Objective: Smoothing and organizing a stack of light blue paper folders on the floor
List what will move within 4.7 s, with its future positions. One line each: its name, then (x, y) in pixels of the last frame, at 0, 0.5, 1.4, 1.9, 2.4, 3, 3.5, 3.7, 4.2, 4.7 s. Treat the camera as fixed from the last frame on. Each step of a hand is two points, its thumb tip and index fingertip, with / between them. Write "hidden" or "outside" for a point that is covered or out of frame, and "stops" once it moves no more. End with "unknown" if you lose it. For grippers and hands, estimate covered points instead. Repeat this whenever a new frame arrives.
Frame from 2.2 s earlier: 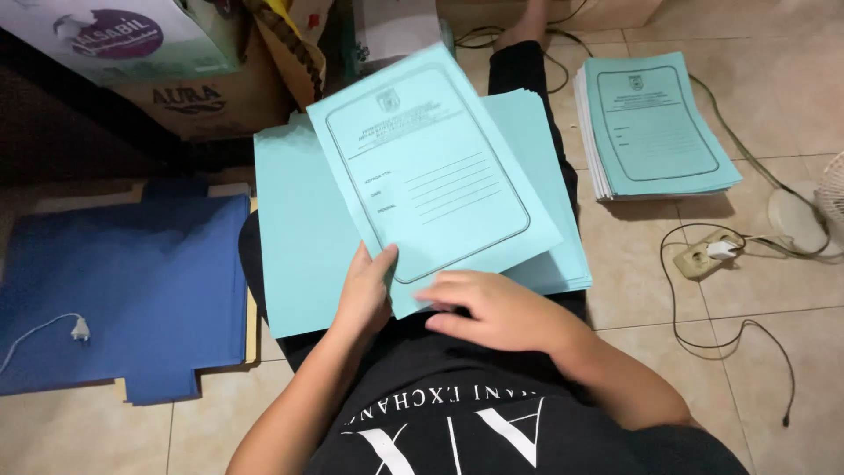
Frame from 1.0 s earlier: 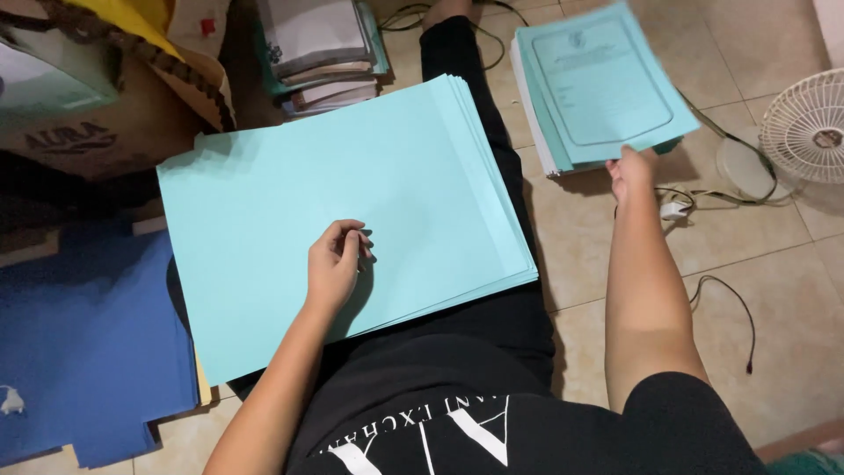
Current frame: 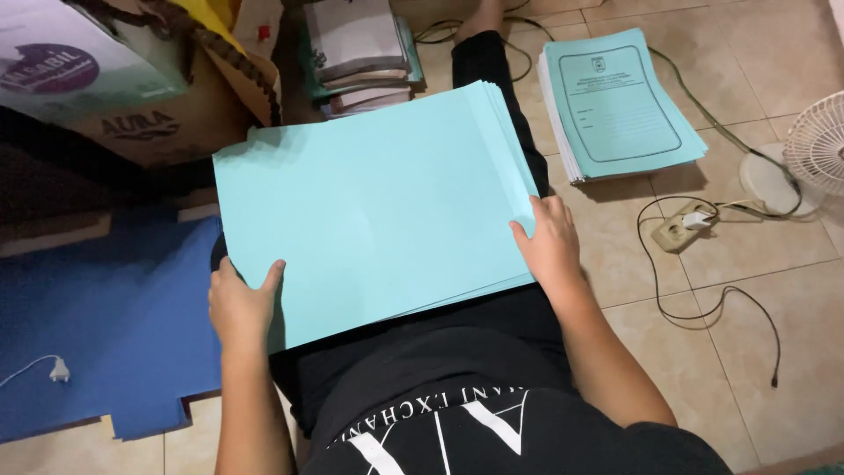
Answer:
unfolded light blue folder sheet: (380, 215) (366, 219) (325, 237) (326, 235) (316, 236) stops
left hand: (282, 263)/(226, 262) (247, 265)/(225, 261) (440, 190)/(435, 161) (429, 182)/(413, 150) stops
right hand: (512, 226)/(530, 200) (516, 227)/(515, 223) (456, 240)/(445, 226) (462, 237)/(447, 209) (430, 181)/(424, 150) (440, 190)/(429, 160) (429, 164)/(420, 136) (443, 189)/(434, 161) (425, 156)/(415, 129) (420, 145)/(411, 118)

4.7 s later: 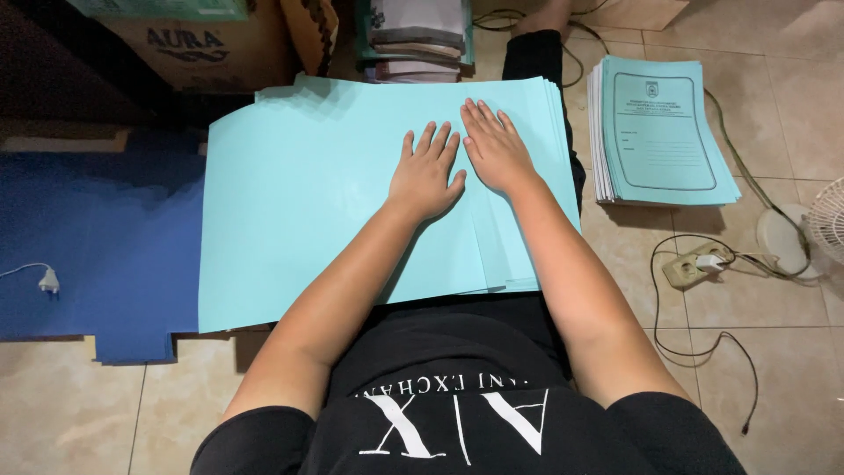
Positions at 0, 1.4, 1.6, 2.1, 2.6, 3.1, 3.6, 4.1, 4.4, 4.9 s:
right hand: (466, 136)/(462, 108) (472, 195)/(472, 162) (473, 209)/(475, 176) (469, 218)/(471, 182) (469, 201)/(472, 168) (466, 165)/(469, 133) (461, 126)/(463, 95) (464, 128)/(467, 98) (471, 150)/(475, 122) (485, 213)/(488, 183)

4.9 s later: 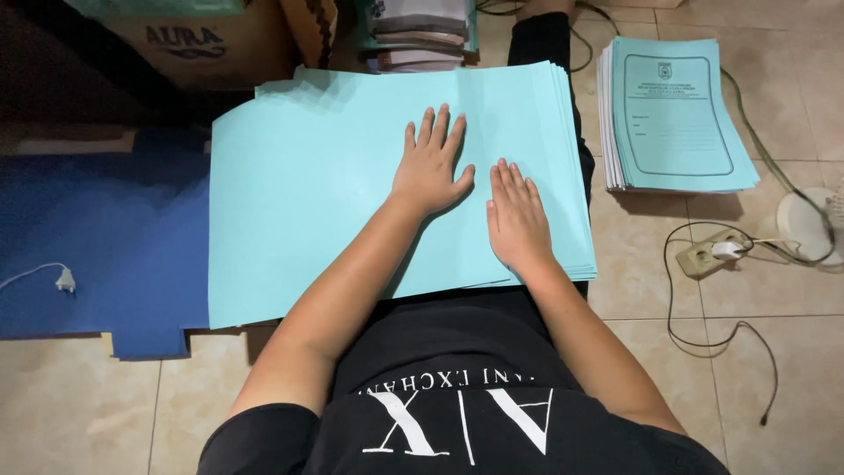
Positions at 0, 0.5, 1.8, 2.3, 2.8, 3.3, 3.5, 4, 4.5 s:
left hand: (470, 168)/(459, 119) (479, 102)/(467, 66) (468, 145)/(460, 111) (484, 110)/(474, 78) (470, 142)/(463, 111) (464, 148)/(458, 116) (468, 149)/(459, 116) (465, 150)/(456, 114) (476, 163)/(475, 127)
right hand: (491, 200)/(495, 169) (495, 207)/(496, 172) (475, 139)/(473, 108) (495, 238)/(502, 199) (487, 164)/(487, 133) (475, 126)/(474, 99) (485, 168)/(486, 138) (474, 124)/(475, 96) (482, 175)/(482, 146)

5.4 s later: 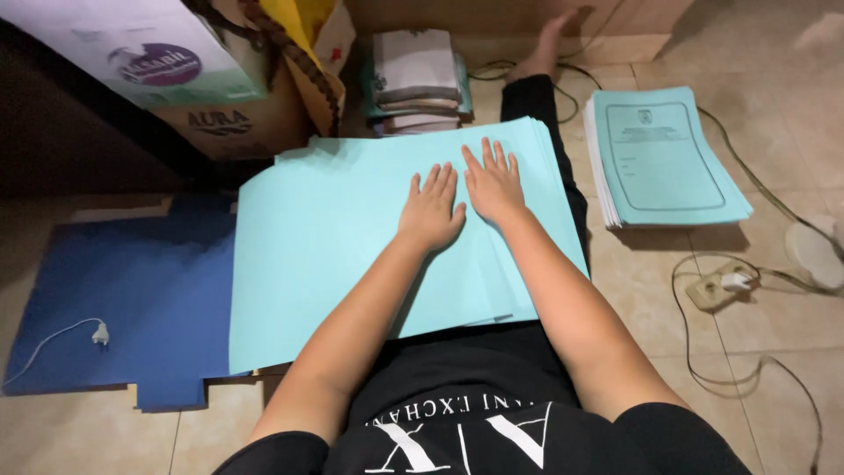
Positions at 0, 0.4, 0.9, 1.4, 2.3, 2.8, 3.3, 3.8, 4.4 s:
unfolded light blue folder sheet: (367, 248) (365, 243) (365, 247) (364, 247) (417, 227) (419, 220) (413, 225) (417, 221) (425, 224)
left hand: (463, 205)/(452, 173) (462, 198)/(451, 168) (464, 200)/(453, 170) (462, 199)/(450, 171) (411, 209)/(410, 190) (359, 182)/(364, 198) (373, 240)/(351, 222) (440, 200)/(429, 169) (436, 187)/(430, 162)
right hand: (468, 172)/(465, 149) (485, 205)/(466, 179) (477, 170)/(458, 145) (504, 282)/(488, 259) (547, 232)/(549, 222) (468, 288)/(438, 261) (469, 245)/(473, 216) (454, 259)/(460, 221) (446, 204)/(448, 173)

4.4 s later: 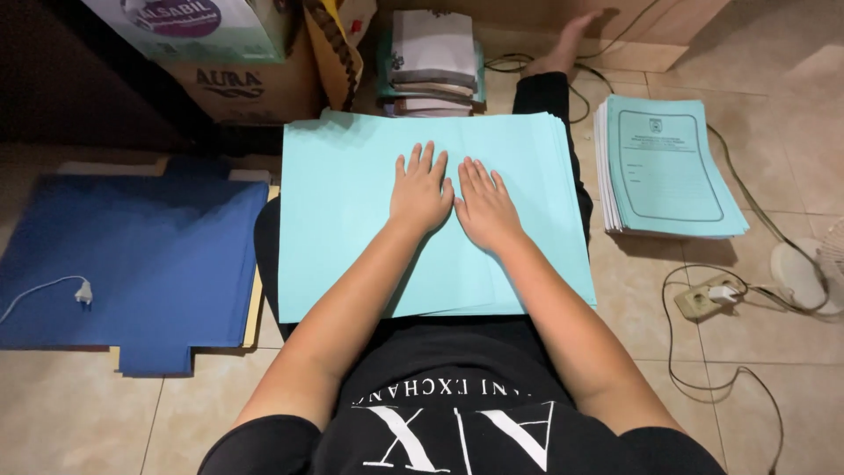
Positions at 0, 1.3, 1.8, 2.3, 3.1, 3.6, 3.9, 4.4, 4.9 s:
left hand: (447, 181)/(443, 154) (386, 191)/(364, 164) (392, 218)/(362, 188) (426, 147)/(418, 124) (392, 273)/(381, 236) (422, 164)/(410, 137) (396, 146)/(374, 124) (391, 159)/(372, 136) (379, 161)/(356, 139)
right hand: (456, 199)/(461, 167) (450, 189)/(462, 160) (452, 206)/(465, 175) (432, 152)/(427, 122) (465, 261)/(473, 223) (432, 159)/(445, 132) (438, 139)/(454, 117) (433, 151)/(448, 124) (450, 197)/(464, 167)

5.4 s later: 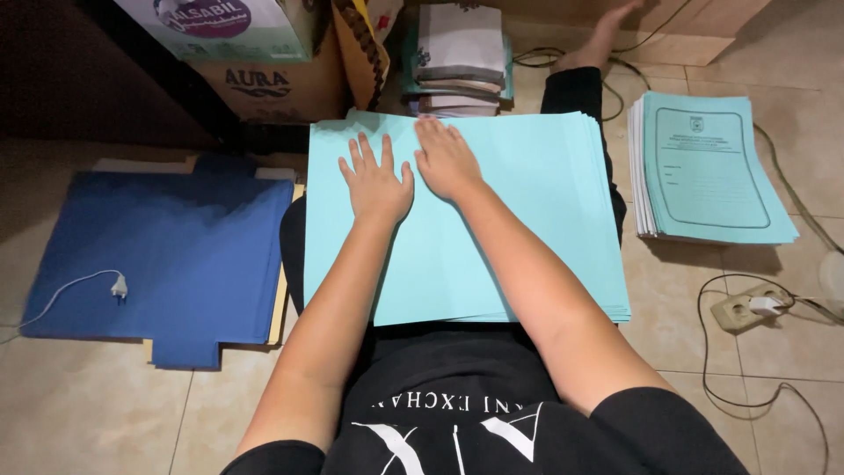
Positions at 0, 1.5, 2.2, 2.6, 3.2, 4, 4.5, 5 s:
left hand: (406, 164)/(384, 141) (396, 149)/(379, 128) (427, 182)/(414, 155) (438, 317)/(437, 259) (441, 305)/(424, 233) (435, 156)/(425, 129) (405, 186)/(382, 161) (406, 176)/(382, 150)
right hand: (416, 150)/(417, 121) (474, 186)/(488, 156) (455, 158)/(476, 131) (478, 270)/(486, 226) (477, 298)/(483, 231) (439, 149)/(436, 121) (474, 183)/(487, 153) (473, 184)/(486, 152)

